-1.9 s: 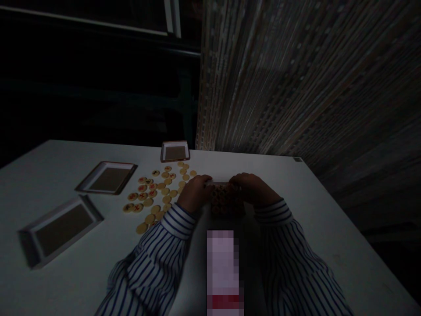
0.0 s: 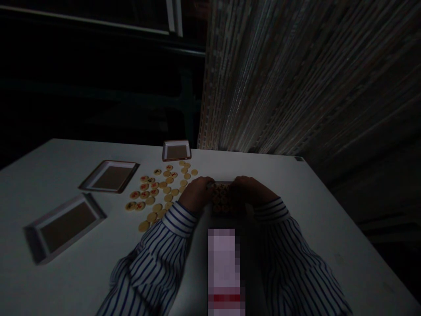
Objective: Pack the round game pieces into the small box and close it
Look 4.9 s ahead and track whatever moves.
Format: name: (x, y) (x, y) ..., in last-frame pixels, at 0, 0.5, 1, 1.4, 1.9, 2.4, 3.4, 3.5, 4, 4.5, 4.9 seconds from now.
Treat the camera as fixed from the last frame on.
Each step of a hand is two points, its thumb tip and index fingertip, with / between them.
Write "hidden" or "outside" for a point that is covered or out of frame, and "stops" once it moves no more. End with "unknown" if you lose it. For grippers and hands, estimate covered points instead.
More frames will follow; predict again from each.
left hand: (214, 187)/(215, 183) (213, 187)/(215, 183) (214, 187)/(215, 183) (214, 187)/(215, 183) (214, 187)/(215, 183) (213, 185)/(214, 179) (179, 177)/(182, 176) (170, 178)/(174, 177) (150, 188)/(151, 183) (154, 194)/(152, 189) (155, 194)/(152, 190)
right hand: (233, 193)/(234, 192) (233, 193)/(234, 191) (240, 191)/(235, 187) (235, 192)/(235, 191) (235, 193)/(234, 191) (237, 180)/(234, 177) (216, 177)/(212, 172) (210, 178)/(206, 173) (178, 186)/(176, 181) (167, 190)/(166, 185) (166, 193)/(164, 187)

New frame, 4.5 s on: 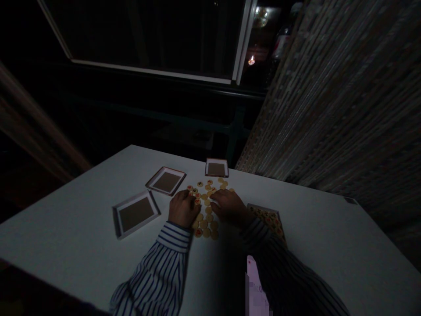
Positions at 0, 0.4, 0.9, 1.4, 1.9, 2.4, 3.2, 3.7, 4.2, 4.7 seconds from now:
round wooden game piece with red character: hidden hidden (197, 202) (200, 196) (204, 195) (216, 196) (239, 196) (257, 197) (264, 199) (261, 198)
left hand: (199, 205)/(196, 199) (199, 204)/(196, 200) (199, 203)/(196, 200) (202, 198)/(199, 193) (206, 198)/(203, 192) (217, 200)/(215, 192) (239, 200)/(237, 193) (256, 201)/(255, 193) (265, 203)/(263, 196) (264, 202)/(259, 200)
right hand: (212, 203)/(211, 198) (211, 206)/(209, 200) (212, 206)/(209, 200) (213, 206)/(211, 199) (220, 205)/(217, 197) (240, 203)/(236, 195) (262, 198)/(258, 192) (267, 198)/(261, 195) (268, 199)/(264, 197) (266, 201)/(261, 200)

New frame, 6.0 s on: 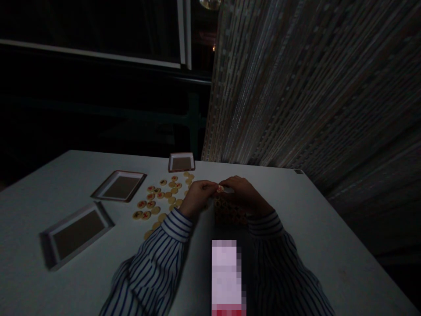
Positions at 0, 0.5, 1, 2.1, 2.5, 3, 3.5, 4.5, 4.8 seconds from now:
left hand: (221, 187)/(221, 188) (220, 188)/(222, 190) (218, 189)/(219, 191) (211, 193)/(214, 194) (212, 193)/(213, 196) (212, 192)/(214, 194) stops
right hand: (219, 194)/(218, 187) (220, 192)/(218, 189) (223, 195)/(222, 190) (225, 200)/(227, 201) (226, 201)/(227, 201) (227, 201)/(228, 202) (227, 202)/(229, 203) (232, 190)/(228, 191) (232, 188)/(228, 187)

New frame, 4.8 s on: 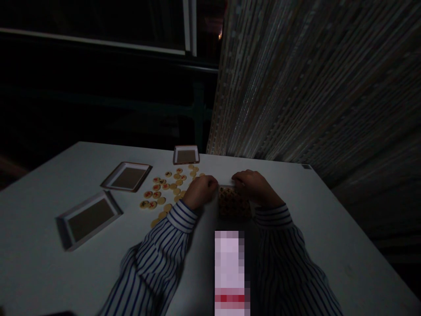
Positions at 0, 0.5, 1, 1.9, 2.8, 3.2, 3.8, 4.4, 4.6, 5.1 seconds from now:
left hand: (216, 183)/(217, 185) (216, 182)/(218, 184) (204, 177)/(204, 179) (152, 175)/(154, 176) (141, 189)/(145, 185) (148, 188)/(154, 186) (146, 188)/(152, 184) (151, 183)/(155, 180) (154, 184)/(160, 182) (156, 185)/(162, 182)
right hand: (237, 181)/(233, 180) (235, 178)/(231, 178) (237, 176)/(233, 175) (230, 176)/(227, 175) (181, 184)/(183, 184) (167, 187)/(169, 184) (164, 187)/(165, 185) (158, 186)/(159, 182) (159, 189)/(160, 183) (161, 191)/(161, 185)

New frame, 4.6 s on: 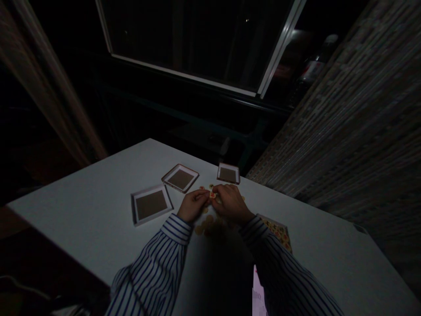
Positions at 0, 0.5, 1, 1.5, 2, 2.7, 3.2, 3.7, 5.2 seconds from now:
round wooden game piece with red character: (212, 196) (215, 199) (217, 201) (223, 201) (242, 197) (268, 199) (267, 200) (269, 207) (271, 212)
left hand: (211, 194)/(211, 193) (214, 196)/(214, 194) (218, 202)/(217, 196) (227, 203)/(222, 198) (243, 198)/(240, 194) (271, 201)/(266, 194) (270, 202)/(266, 199) (271, 206)/(271, 204) (271, 212)/(268, 209)
right hand: (212, 200)/(213, 194) (216, 203)/(216, 197) (225, 208)/(224, 199) (244, 206)/(243, 199) (262, 206)/(260, 200) (274, 205)/(270, 203) (276, 207)/(272, 203) (274, 211)/(269, 207) (273, 216)/(269, 210)

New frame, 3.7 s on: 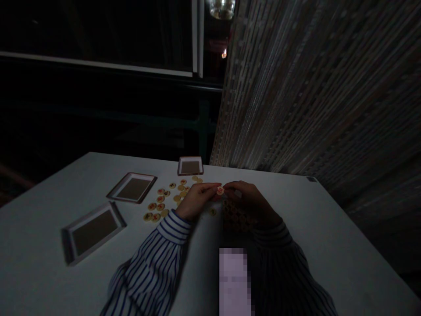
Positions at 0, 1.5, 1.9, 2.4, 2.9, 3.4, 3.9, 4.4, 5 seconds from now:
left hand: (221, 189)/(224, 186) (223, 194)/(223, 191) (224, 193)/(222, 191) (225, 194)/(223, 193) (223, 195)/(224, 196) (216, 196)/(218, 194) stops
right hand: (226, 192)/(223, 190) (226, 198)/(223, 193) (225, 198)/(222, 192) (224, 200)/(223, 192) (225, 201)/(223, 195) (229, 204)/(228, 203) (227, 205)/(230, 208) stops

